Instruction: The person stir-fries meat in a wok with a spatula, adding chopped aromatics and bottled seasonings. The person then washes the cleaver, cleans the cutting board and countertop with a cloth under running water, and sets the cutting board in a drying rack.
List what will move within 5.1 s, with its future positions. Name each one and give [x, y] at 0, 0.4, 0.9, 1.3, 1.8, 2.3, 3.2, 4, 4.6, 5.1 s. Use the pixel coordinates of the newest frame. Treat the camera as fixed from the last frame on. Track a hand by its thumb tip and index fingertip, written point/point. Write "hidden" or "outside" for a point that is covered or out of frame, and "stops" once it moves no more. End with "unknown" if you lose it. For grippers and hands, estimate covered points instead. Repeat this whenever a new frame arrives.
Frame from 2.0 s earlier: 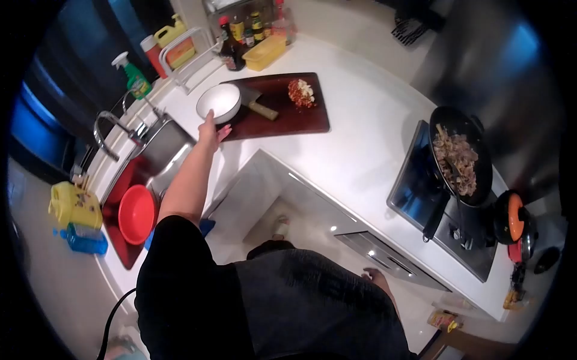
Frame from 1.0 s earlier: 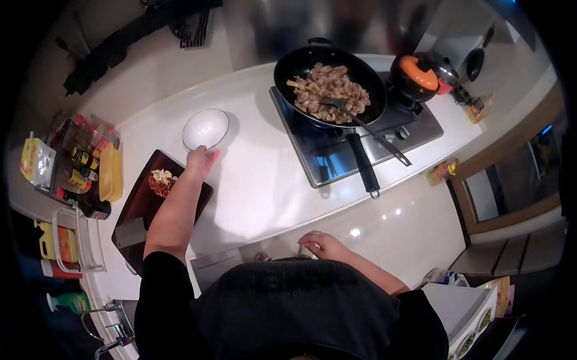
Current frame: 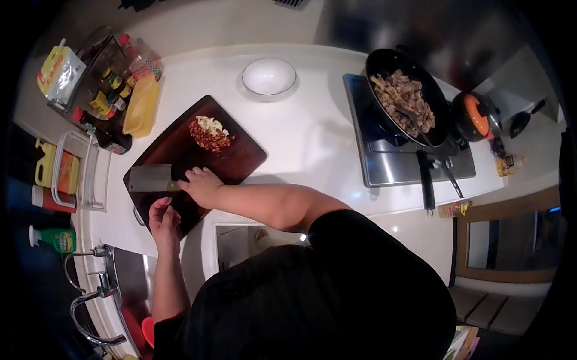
metal spatula: [430, 148] [430, 148] [430, 148] [431, 151] [480, 111] [445, 115] [435, 131] [463, 113] [466, 108] [443, 134]
left hand: [170, 208]/[166, 199] [167, 203]/[162, 195] [223, 183]/[221, 172] [384, 180]/[385, 173] [431, 186]/[427, 181] [433, 188]/[428, 187] stops
right hand: [191, 192]/[183, 185] [177, 192]/[173, 185] [379, 220]/[375, 214] [454, 196]/[457, 179] [515, 118]/[510, 114] [481, 128]/[476, 123] [473, 147]/[469, 144] [498, 114]/[493, 113] [504, 130]/[499, 125] [483, 145]/[479, 143]

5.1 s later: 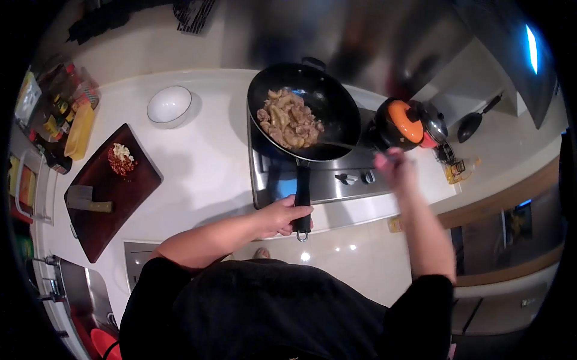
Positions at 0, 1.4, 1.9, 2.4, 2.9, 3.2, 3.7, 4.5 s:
metal spatula: [347, 146] [331, 134] [321, 159] [320, 173] stops
blue cloth: hidden hidden hidden hidden [150, 352] [150, 352] [150, 352] [136, 329]
left hand: [310, 208]/[309, 207] [309, 207]/[309, 206] [310, 209]/[310, 209] [308, 207]/[310, 209] [253, 256]/[261, 255] [246, 289]/[252, 285] [192, 326]/[196, 320] [137, 311]/[126, 302]
right hand: [398, 152]/[391, 150] [354, 174]/[345, 166] [349, 209]/[338, 199] [355, 189]/[358, 185] [350, 173]/[358, 174] [349, 174]/[360, 172] [295, 233]/[299, 224] [229, 302]/[224, 292]

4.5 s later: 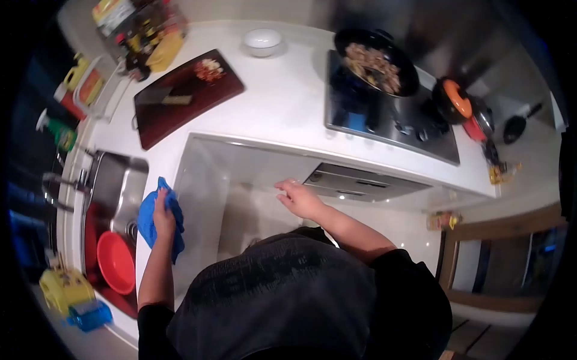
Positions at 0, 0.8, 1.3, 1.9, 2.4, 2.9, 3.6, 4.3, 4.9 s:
cleaver with wooden handle: [164, 96] [164, 96] [164, 96] [164, 96] [164, 96] [164, 96] [158, 93] [228, 69] [210, 78]
blue cloth: [160, 219] [379, 115] [402, 109] [415, 95] [404, 131] [191, 257] [122, 317] hidden hidden
left hand: [171, 201]/[164, 189] [378, 133]/[378, 116] [333, 142]/[326, 128] [286, 170]/[277, 146] [282, 154]/[278, 135] [195, 235]/[186, 224] [139, 167]/[132, 154] [194, 58]/[191, 52] [218, 69]/[214, 59]
right hand: [281, 197]/[279, 187] [401, 156]/[398, 152] [394, 121]/[398, 111] [398, 99]/[410, 92] [396, 149]/[395, 145] [229, 226]/[217, 219] [185, 101]/[180, 94] [227, 87]/[237, 78] [201, 96]/[212, 91]

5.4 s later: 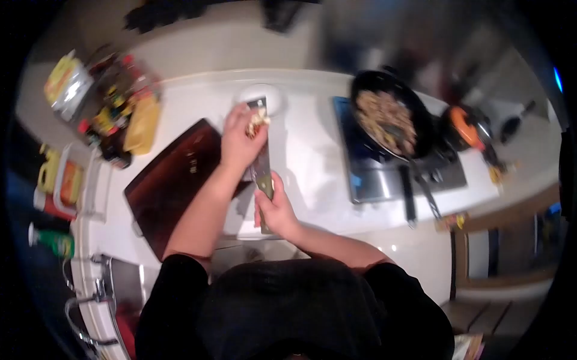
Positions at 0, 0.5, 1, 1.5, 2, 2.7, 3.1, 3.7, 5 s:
cleaver with wooden handle: [261, 153] [429, 117] [432, 122] [274, 152] [237, 156] [218, 163] [208, 166] stops
metal spatula: [415, 171] [415, 171] [415, 171] [415, 171] [415, 171] [415, 171] [417, 171] [452, 115] [452, 115]
chopped garlic and chili: [258, 121] [413, 94] [399, 105] [385, 117] [385, 117] [385, 117] [385, 117] [385, 117] hidden
left hand: [263, 128]/[256, 111] [412, 97]/[404, 92] [399, 113]/[405, 108] [200, 127]/[203, 123] [191, 146]/[193, 142] [391, 88]/[397, 82] [366, 89]/[368, 86] [333, 137]/[336, 125] [420, 201]/[411, 205]
right hand: [258, 194]/[269, 172] [435, 132]/[435, 128] [444, 137]/[442, 137] [281, 193]/[288, 174] [232, 191]/[232, 170] [407, 228]/[405, 223] [437, 205]/[436, 193] [488, 123]/[486, 121] [486, 121]/[483, 118]

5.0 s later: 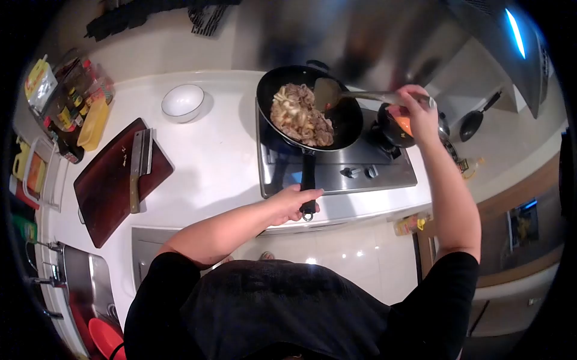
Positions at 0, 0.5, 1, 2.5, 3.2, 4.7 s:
metal spatula: [368, 95] [341, 136] [373, 102] [345, 131] [380, 114] [348, 123]
left hand: [321, 191]/[315, 197] [320, 191]/[315, 198] [319, 191]/[314, 198] [318, 190]/[313, 198] [201, 107]/[203, 100] [311, 188]/[308, 197]
right hand: [406, 93]/[402, 91] [370, 142]/[365, 140] [412, 93]/[408, 91] [375, 137]/[371, 135] [417, 97]/[413, 96] [391, 135]/[388, 132]

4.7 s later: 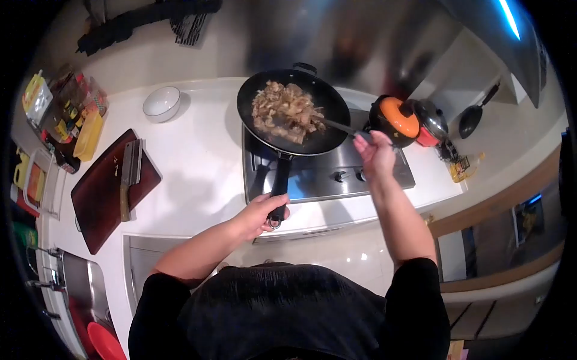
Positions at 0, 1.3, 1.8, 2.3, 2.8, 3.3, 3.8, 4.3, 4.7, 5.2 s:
metal spatula: [332, 124] [312, 154] [312, 154] [312, 154] [312, 154] [312, 154] [312, 154] [312, 154] [312, 154] [308, 148]
dark sauce bottle with red cap: [62, 155] [62, 155] [62, 155] [62, 155] [61, 152] [60, 155] [140, 211] [207, 245] [187, 221] [200, 141]
left hand: [285, 196]/[285, 204] [242, 214]/[246, 227] [80, 276]/[79, 274] [63, 230]/[71, 222] [59, 146]/[53, 152] [49, 137]/[47, 141] [144, 209]/[137, 197] [227, 252]/[226, 233] [196, 221]/[189, 214] [235, 125]/[229, 113]
right hand: [377, 135]/[374, 132] [362, 193]/[354, 180] [219, 270]/[215, 267] [193, 254]/[188, 251] [188, 221]/[183, 215] [171, 205]/[167, 203] [124, 210]/[108, 184] [220, 246]/[217, 234] [333, 166]/[322, 126] [333, 192]/[323, 186]

